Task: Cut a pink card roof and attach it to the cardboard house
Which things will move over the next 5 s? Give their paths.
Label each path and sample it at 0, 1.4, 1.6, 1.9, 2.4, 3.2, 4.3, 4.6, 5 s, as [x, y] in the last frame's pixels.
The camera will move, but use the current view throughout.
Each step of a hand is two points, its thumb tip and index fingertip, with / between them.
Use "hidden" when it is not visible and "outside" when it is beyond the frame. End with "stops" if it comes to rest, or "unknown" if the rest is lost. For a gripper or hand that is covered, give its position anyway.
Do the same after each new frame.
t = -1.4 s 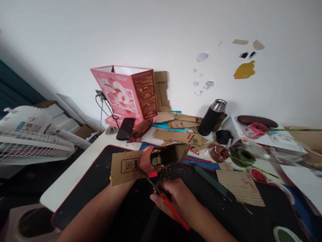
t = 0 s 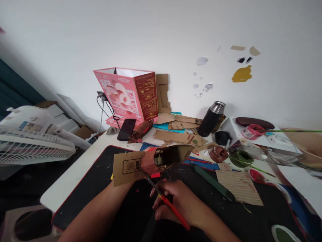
cardboard boat-shaped house model: hidden hidden [158, 140] [153, 130] [151, 127] [149, 126] [149, 126] [146, 126] [145, 129]
red and yellow scissors: [164, 198] [162, 200] [161, 203] [165, 202] [175, 206] [182, 197] [184, 194] [186, 194] [181, 182]
printed brown cardboard piece: hidden hidden [121, 177] [123, 186] [138, 189] [151, 176] [153, 182] stops
right hand: [149, 232]/[150, 202] [153, 204]/[158, 207] [152, 209]/[156, 209] [151, 222]/[164, 211] [165, 229]/[181, 214] [176, 230]/[184, 200] [191, 185]/[183, 193] [188, 189]/[185, 203] [178, 181]/[174, 181]

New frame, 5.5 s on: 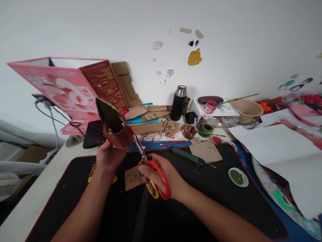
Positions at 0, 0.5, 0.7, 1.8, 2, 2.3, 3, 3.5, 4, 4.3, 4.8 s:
cardboard boat-shaped house model: [115, 128] [119, 130] [119, 130] [121, 131] [121, 131] [122, 131] [122, 131] [122, 131] [122, 132] [123, 132] [125, 131]
left hand: [114, 135]/[117, 125] [117, 135]/[120, 127] [116, 136]/[120, 127] [118, 136]/[122, 128] [119, 136]/[122, 128] [119, 137]/[121, 129] [118, 136]/[120, 128] [117, 137]/[119, 128] [118, 138]/[119, 127] [119, 138]/[121, 128] [120, 138]/[123, 129]
right hand: [137, 167]/[141, 166] [135, 168]/[140, 166] [134, 169]/[140, 168] [135, 171]/[143, 170] [137, 171]/[143, 170] [137, 171]/[143, 171] [134, 173]/[140, 170] [133, 185]/[139, 171] [137, 167]/[143, 173] [138, 165]/[146, 174] [137, 167]/[147, 174]

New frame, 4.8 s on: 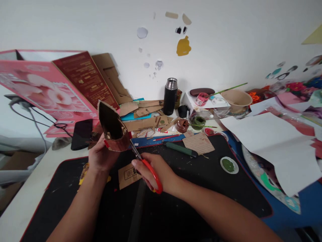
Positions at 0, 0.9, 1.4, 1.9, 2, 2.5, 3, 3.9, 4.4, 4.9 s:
cardboard boat-shaped house model: [114, 129] [117, 130] [114, 131] [106, 131] [104, 131] [98, 129] [95, 130] [91, 125] [103, 132] [112, 132]
red and yellow scissors: [143, 163] [143, 164] [143, 167] [137, 173] [137, 173] [136, 172] [136, 171] [143, 166] [149, 144] [147, 148]
left hand: [108, 137]/[111, 127] [110, 136]/[113, 127] [109, 138]/[112, 127] [103, 135]/[107, 124] [102, 132]/[106, 123] [92, 130]/[102, 124] [89, 130]/[103, 123] [96, 133]/[101, 123] [98, 131]/[111, 124] [103, 135]/[112, 129]
right hand: [128, 165]/[140, 171] [128, 167]/[138, 170] [124, 177]/[134, 171] [117, 207]/[122, 173] [117, 207]/[120, 173] [115, 197]/[121, 179] [119, 197]/[119, 177] [126, 178]/[131, 171] [135, 146]/[137, 149] [132, 149]/[137, 151]

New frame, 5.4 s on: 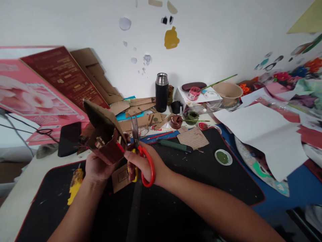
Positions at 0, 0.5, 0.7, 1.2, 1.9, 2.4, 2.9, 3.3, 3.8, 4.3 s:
cardboard boat-shaped house model: [105, 134] [110, 136] [111, 135] [112, 134] [131, 134] [129, 137] [119, 136] [116, 134] [119, 134] [125, 136]
red and yellow scissors: [138, 150] [139, 149] [139, 147] [139, 145] [149, 145] [146, 148] [153, 149] [151, 147] [152, 144] [148, 146]
left hand: [100, 139]/[106, 129] [100, 141]/[108, 131] [102, 141]/[111, 132] [105, 143]/[109, 130] [112, 144]/[131, 135] [126, 139]/[130, 131] [114, 135]/[124, 131] [107, 132]/[120, 127] [114, 138]/[120, 125] [123, 142]/[125, 128]
right hand: [121, 153]/[128, 154] [121, 153]/[130, 152] [121, 152]/[130, 152] [123, 150]/[131, 149] [136, 149]/[142, 148] [132, 153]/[137, 151] [140, 150]/[144, 150] [139, 150]/[143, 150] [140, 144]/[144, 146] [136, 145]/[142, 148]

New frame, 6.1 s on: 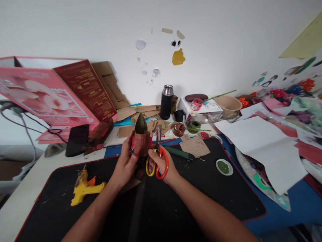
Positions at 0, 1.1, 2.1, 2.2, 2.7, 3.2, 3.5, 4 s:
cardboard boat-shaped house model: [141, 139] [132, 135] [122, 131] [123, 131] [128, 135] [121, 132] [125, 134] [130, 136]
red and yellow scissors: [158, 151] [158, 149] [141, 182] [141, 181] [143, 181] [144, 186] [144, 180] [142, 176]
left hand: [139, 151]/[135, 135] [124, 140]/[126, 133] [110, 137]/[113, 130] [110, 137]/[113, 129] [115, 140]/[116, 131] [110, 138]/[112, 130] [112, 139]/[115, 131] [116, 140]/[119, 132]
right hand: [148, 150]/[151, 151] [154, 146]/[148, 151] [134, 197]/[124, 189] [135, 194]/[125, 187] [136, 190]/[125, 187] [141, 203]/[126, 193] [137, 183]/[128, 186] [136, 176]/[126, 183]

